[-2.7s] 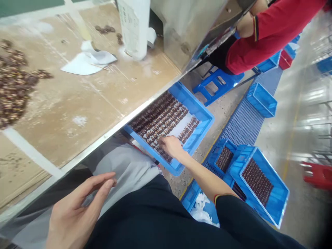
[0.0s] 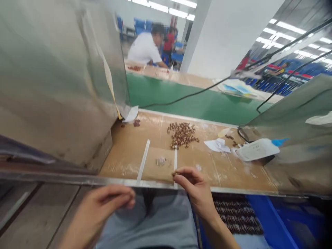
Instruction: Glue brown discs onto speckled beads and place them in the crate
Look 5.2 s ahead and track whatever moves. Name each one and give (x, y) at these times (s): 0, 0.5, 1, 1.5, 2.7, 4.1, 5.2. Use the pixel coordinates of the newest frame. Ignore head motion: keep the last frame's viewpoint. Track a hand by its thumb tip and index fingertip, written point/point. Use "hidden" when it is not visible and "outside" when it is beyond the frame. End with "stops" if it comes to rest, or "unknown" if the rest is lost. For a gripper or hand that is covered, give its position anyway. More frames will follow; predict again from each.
speckled bead: (174, 174) (165, 185) (186, 167) (174, 163) (159, 162) (162, 168) (158, 179)
brown disc: hidden (162, 187) (156, 181) hidden hidden (149, 178) (156, 181)
left hand: (141, 186)/(139, 188) (161, 185)/(159, 182) (156, 182)/(156, 177) (147, 177)/(150, 174) (142, 173)/(143, 169) (149, 177)/(150, 173) (155, 182)/(154, 179)
right hand: (176, 176)/(177, 173) (166, 188)/(166, 184) (187, 171)/(186, 168) (176, 163)/(178, 159) (164, 160)/(159, 162) (167, 168)/(164, 167) (163, 178)/(160, 177)

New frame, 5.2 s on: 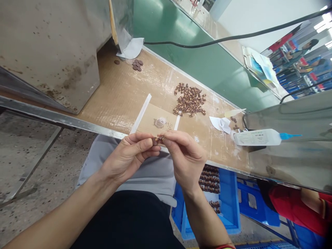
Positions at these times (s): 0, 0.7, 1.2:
speckled bead: (160, 140) (160, 143) (167, 139)
brown disc: (155, 141) (157, 144) (165, 141)
left hand: (155, 141)/(153, 138) (159, 143)/(155, 141) (166, 139)/(163, 137)
right hand: (166, 140)/(163, 138) (168, 147)/(166, 145) (173, 142)/(169, 140)

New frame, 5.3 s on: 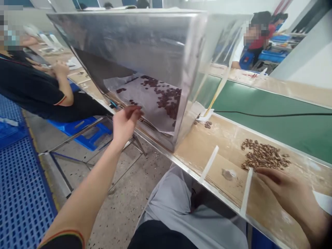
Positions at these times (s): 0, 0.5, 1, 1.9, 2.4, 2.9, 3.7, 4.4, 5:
speckled bead: hidden hidden hidden (235, 198) (239, 198) (265, 190) (236, 171) (238, 171) (251, 172)
brown disc: hidden hidden hidden (230, 197) (230, 202) (225, 188) (219, 170) (220, 170) (224, 173)
right hand: (261, 173)/(257, 171) (273, 189)/(269, 186) (278, 192)/(276, 189) (239, 198)/(237, 196) (246, 197)/(243, 196) (270, 190)/(267, 186) (243, 172)/(235, 170) (247, 173)/(239, 170) (258, 175)/(252, 171)

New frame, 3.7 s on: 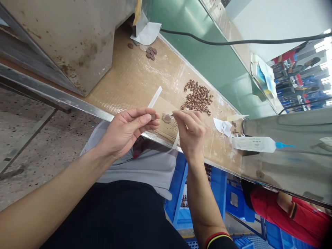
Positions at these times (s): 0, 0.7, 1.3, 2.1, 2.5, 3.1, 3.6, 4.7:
speckled bead: (172, 116) (174, 115) (185, 113) (171, 121) (171, 121) (170, 124) (169, 124) (190, 123)
brown disc: (153, 117) (153, 118) (158, 120) (162, 123) (163, 124) (165, 124) (166, 124) (187, 123)
left hand: (155, 116)/(156, 113) (155, 117)/(156, 112) (159, 119)/(160, 115) (164, 125)/(159, 120) (166, 125)/(162, 121) (166, 125)/(162, 121) (167, 124)/(163, 121) (171, 122)/(169, 121)
right hand: (178, 115)/(171, 114) (181, 115)/(175, 114) (191, 115)/(186, 112) (176, 122)/(176, 119) (176, 122)/(175, 120) (174, 124)/(175, 120) (176, 126)/(174, 122) (197, 126)/(195, 122)

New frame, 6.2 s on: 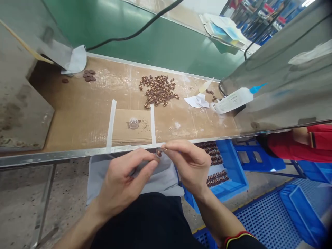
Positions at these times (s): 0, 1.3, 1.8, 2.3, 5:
speckled bead: (162, 149) (201, 148) hidden hidden hidden
brown disc: (159, 152) (198, 148) hidden hidden hidden
left hand: (156, 164)/(160, 164) (174, 165)/(178, 167) unknown
right hand: (167, 151)/(163, 149) (205, 148)/(204, 147) (197, 170)/(195, 170) (195, 171)/(194, 172) (165, 113)/(162, 112)

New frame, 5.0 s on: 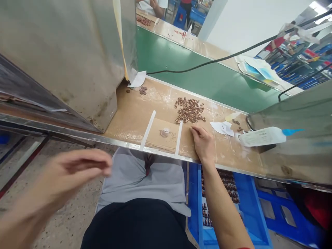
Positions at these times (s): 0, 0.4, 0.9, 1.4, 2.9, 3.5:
speckled bead: hidden (190, 128) (170, 129) (165, 130) stops
brown disc: hidden (150, 148) (145, 137) (146, 137) stops
right hand: (193, 129)/(191, 128) (194, 129)/(192, 127) (175, 129)/(172, 129) (170, 129)/(165, 131) (172, 128)/(166, 128) (171, 127)/(165, 128)

